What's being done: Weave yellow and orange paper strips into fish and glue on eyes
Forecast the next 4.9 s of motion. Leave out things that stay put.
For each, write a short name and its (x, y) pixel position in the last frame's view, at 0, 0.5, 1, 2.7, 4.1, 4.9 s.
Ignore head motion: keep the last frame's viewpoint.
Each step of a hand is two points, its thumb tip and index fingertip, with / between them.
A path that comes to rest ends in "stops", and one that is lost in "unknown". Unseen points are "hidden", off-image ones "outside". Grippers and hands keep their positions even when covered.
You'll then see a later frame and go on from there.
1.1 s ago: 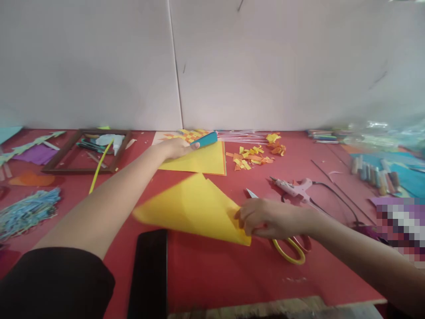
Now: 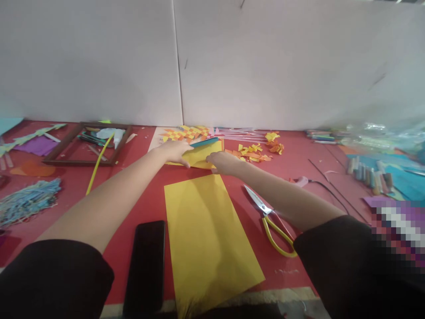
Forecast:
orange paper sheet: hidden hidden (194, 159) (200, 152) (214, 240) (214, 240)
left hand: (191, 168)/(194, 149) (190, 168)/(194, 148) (185, 147)/(197, 131) (194, 148)/(195, 143) (179, 168)/(181, 169) unknown
right hand: (213, 171)/(209, 164) (211, 169)/(208, 161) (206, 154)/(204, 152) (216, 145)/(211, 153) (216, 174)/(216, 167) (215, 165)/(215, 158)

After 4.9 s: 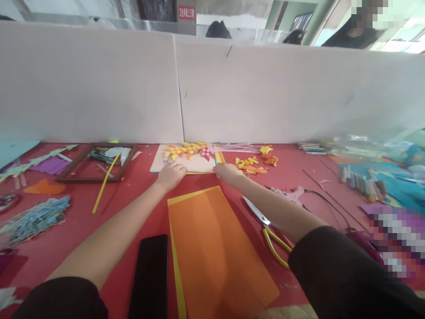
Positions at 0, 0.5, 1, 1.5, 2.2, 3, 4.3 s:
yellow paper sheet: (177, 270) (177, 270) (175, 289) (184, 284) (192, 279) stops
orange paper sheet: (216, 253) (216, 253) (215, 254) (218, 245) (228, 238) (237, 240) (221, 247)
scissors with yellow and red handles: (269, 230) (269, 230) (262, 222) (269, 226) stops
right hand: (214, 178)/(214, 172) (215, 203)/(217, 190) (256, 217)/(253, 209) (264, 213)/(259, 199) (241, 204)/(245, 204) (249, 197)/(245, 200) (220, 258)/(201, 243)

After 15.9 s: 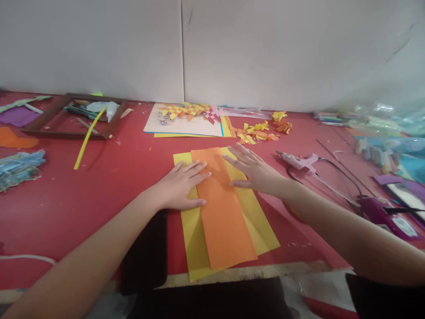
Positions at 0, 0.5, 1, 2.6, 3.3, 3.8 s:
orange paper sheet: (220, 206) (221, 205) (221, 206) (202, 197) stops
scissors with yellow and red handles: (285, 187) (285, 187) (285, 187) hidden (211, 172) (220, 167)
left hand: (207, 202)/(210, 173) (208, 204)/(210, 173) (207, 204)/(209, 173) (215, 219)/(216, 189) (212, 201)/(203, 201) (202, 176)/(197, 182)
right hand: (229, 184)/(222, 155) (247, 226)/(236, 192) (253, 249)/(237, 204) unknown

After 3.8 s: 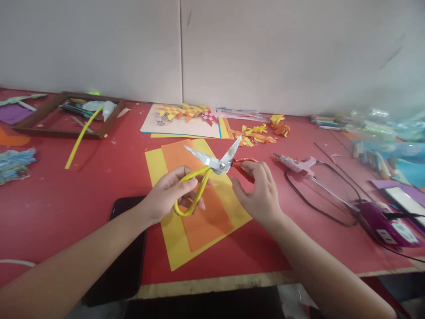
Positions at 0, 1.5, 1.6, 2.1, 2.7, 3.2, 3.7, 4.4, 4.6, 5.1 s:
orange paper sheet: (198, 197) (195, 188) stops
scissors with yellow and red handles: (216, 168) (264, 253) (267, 242) (233, 174) (235, 157) (268, 171) (297, 189) stops
green and black utility knife: (77, 110) (77, 110) (77, 110) (77, 110) (77, 110) (77, 110) (80, 108) (80, 83) (80, 73) (215, 175)
left hand: (198, 177)/(192, 183) (213, 241)/(220, 203) (215, 238)/(220, 201) (212, 175)/(213, 187) (222, 168)/(222, 157) (156, 122)/(160, 124) (92, 115)/(84, 112) unknown
right hand: (237, 176)/(238, 162) (271, 240)/(252, 239) (273, 232)/(258, 228) (241, 171)/(250, 147) (237, 174)/(225, 169) (263, 183)/(270, 175) (300, 203)/(302, 188) (281, 192)/(276, 185) (270, 184)/(264, 177) (224, 165)/(216, 165)

